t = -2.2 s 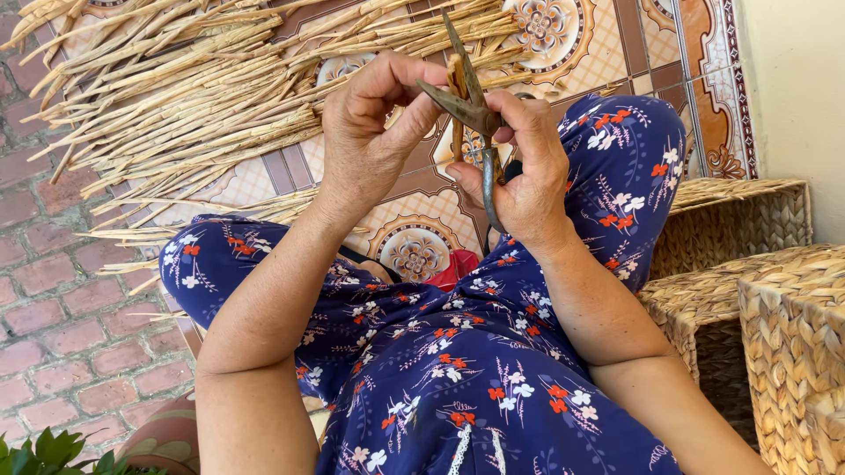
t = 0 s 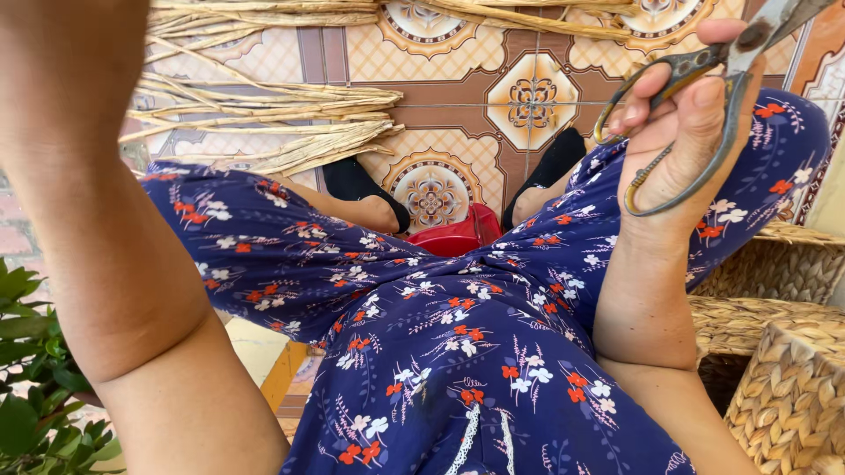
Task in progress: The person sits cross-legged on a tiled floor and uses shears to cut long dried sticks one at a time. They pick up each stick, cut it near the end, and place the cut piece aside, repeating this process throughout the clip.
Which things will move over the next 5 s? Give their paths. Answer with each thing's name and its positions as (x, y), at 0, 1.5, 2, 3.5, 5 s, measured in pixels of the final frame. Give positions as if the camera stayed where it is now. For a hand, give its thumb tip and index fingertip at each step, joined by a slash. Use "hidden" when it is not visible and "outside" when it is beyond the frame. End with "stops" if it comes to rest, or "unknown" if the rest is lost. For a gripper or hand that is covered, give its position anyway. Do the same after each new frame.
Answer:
large metal shears: (747, 45) outside (627, 70) (621, 86) (711, 70)
long dried stick: hidden hidden (572, 1) (597, 95) (504, 64)
right hand: (709, 100)/(701, 63) (673, 43)/(676, 20) (557, 121)/(642, 46) (537, 138)/(640, 61) (648, 108)/(680, 53)

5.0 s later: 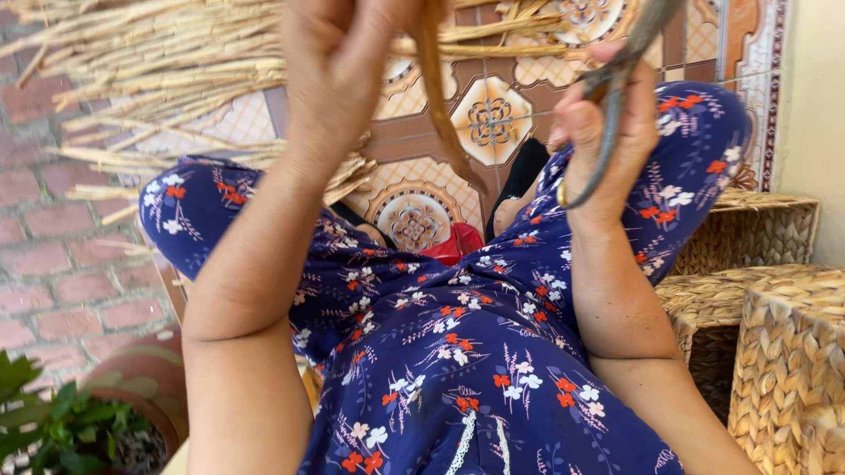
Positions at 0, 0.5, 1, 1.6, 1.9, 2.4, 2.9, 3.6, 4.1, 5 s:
large metal shears: (618, 69) (642, 49) (632, 35) (598, 15) (595, 28) (546, 86) (533, 94) (528, 100) (527, 102) (550, 107)
long dried stick: (436, 92) (163, 190) hidden hidden hidden hidden hidden hidden hidden hidden
long dried stick: hidden hidden hidden hidden hidden outside (517, 54) (521, 68) (520, 76) (534, 113)
left hand: (423, 13)/(432, 20) (280, 109)/(271, 113) (344, 121)/(341, 108) (340, 80)/(331, 63) outside outside (494, 68)/(505, 32) (491, 81)/(502, 60) (493, 80)/(501, 55) (530, 85)/(534, 74)
right hand: (571, 109)/(592, 59) (606, 106)/(613, 64) (602, 83)/(608, 56) (572, 55)/(579, 37) (565, 71)/(572, 46) (493, 137)/(536, 66) (482, 146)/(546, 68) (478, 151)/(543, 71) (479, 148)/(538, 81) (498, 154)/(558, 89)

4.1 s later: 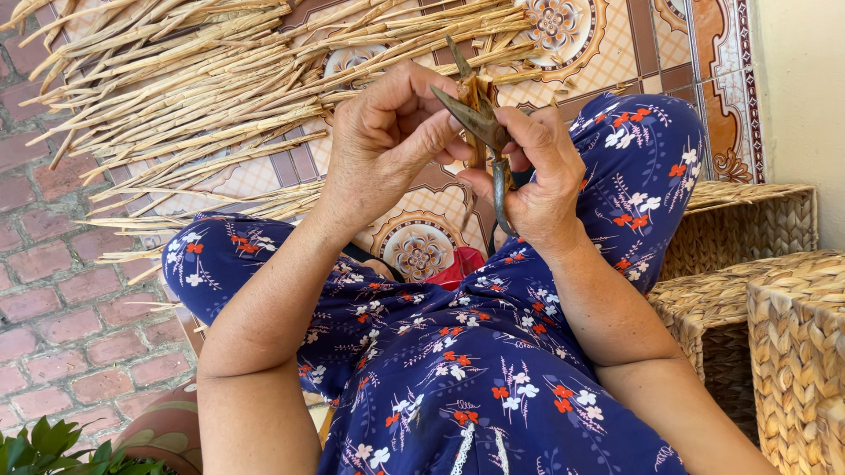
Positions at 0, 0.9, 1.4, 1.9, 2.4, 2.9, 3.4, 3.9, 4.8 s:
large metal shears: (491, 132) (513, 134) (579, 95) (578, 82) (573, 69) (536, 54) (546, 73) (489, 103) (480, 108)
long dried stick: (475, 112) (493, 143) (428, 108) hidden hidden hidden hidden hidden hidden
left hand: (451, 118)/(456, 96) (484, 119)/(487, 109) (354, 78)/(350, 81) (196, 185)/(197, 185) (325, 182)/(322, 176) (317, 130)/(312, 110) outside (425, 74)/(426, 49) (439, 100)/(435, 77)
right hand: (456, 177)/(497, 113) (473, 180)/(517, 117) (544, 146)/(555, 97) (558, 140)/(560, 98) (552, 119)/(557, 89) (515, 93)/(526, 70) (516, 125)/(526, 79) (451, 168)/(493, 78) (432, 168)/(484, 74)

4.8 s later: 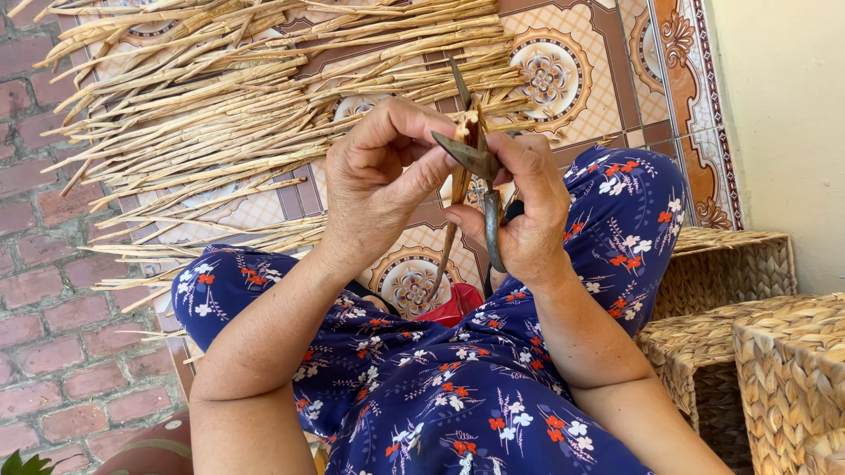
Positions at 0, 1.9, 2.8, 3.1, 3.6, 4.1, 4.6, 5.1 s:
large metal shears: (485, 164) (585, 108) (539, 87) (525, 85) (523, 128) (495, 154) (495, 156) (511, 164)
long dried stick: hidden hidden hidden hidden (433, 96) (471, 166) (474, 166) (482, 168)
right hand: (439, 214)/(489, 136) (573, 149)/(568, 118) (520, 119)/(527, 104) (505, 114)/(514, 100) (478, 168)/(512, 116) (452, 203)/(502, 133) (449, 201)/(501, 137) (463, 201)/(509, 139)

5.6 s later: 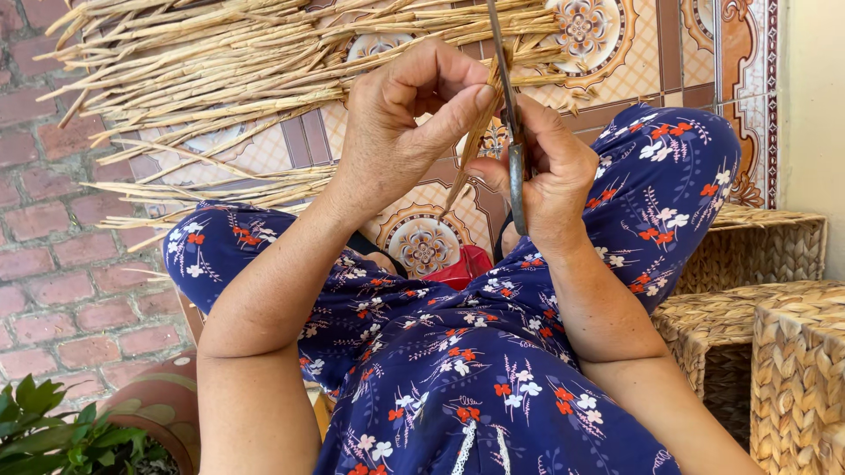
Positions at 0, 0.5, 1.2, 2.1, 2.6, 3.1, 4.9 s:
large metal shears: (512, 125) (617, 61) (602, 45) (650, 28) (541, 96) (527, 109) (633, 68)
long dried stick: hidden hidden hidden hidden (466, 81) (475, 139) (122, 199)
right hand: (464, 163)/(510, 94) (573, 111)/(593, 72) (570, 100)/(585, 63) (642, 71)/(620, 49) (490, 153)/(547, 78) (474, 165)/(538, 85) (609, 118)/(605, 90)

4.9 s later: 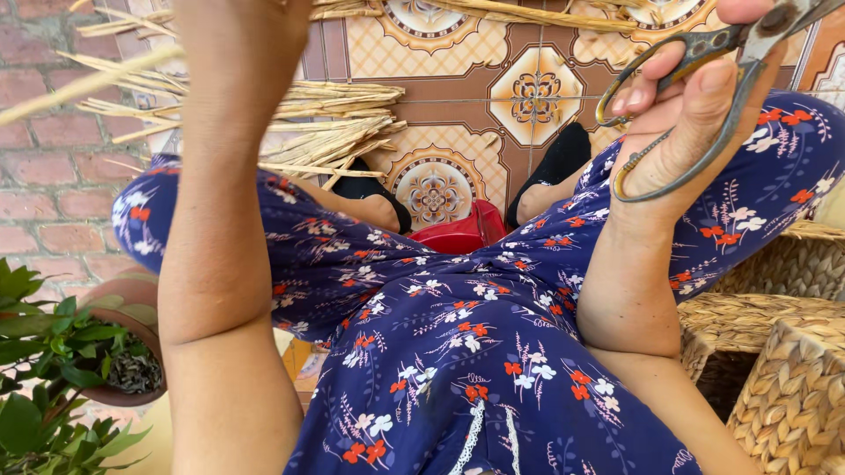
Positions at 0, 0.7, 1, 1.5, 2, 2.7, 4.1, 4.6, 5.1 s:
large metal shears: (771, 24) (752, 6) outside (780, 8) (687, 76) (622, 72) (661, 82) (803, 46) (788, 32)
long dried stick: hidden hidden hidden hidden (567, 17) (597, 77) (583, 75) hidden hidden
left hand: outside (367, 56)/(358, 35) (369, 19)/outside outside outside (601, 56)/(602, 17) (607, 28)/(600, 9) (274, 8)/(262, 13) (366, 131)/(351, 112)
right hand: (719, 86)/(717, 48) (709, 62)/(704, 34) (689, 24)/(690, 9) (702, 29)/outside (614, 88)/(681, 38) (543, 118)/(642, 38) (590, 100)/(650, 53) (725, 90)/(755, 43) (730, 79)/(742, 39)

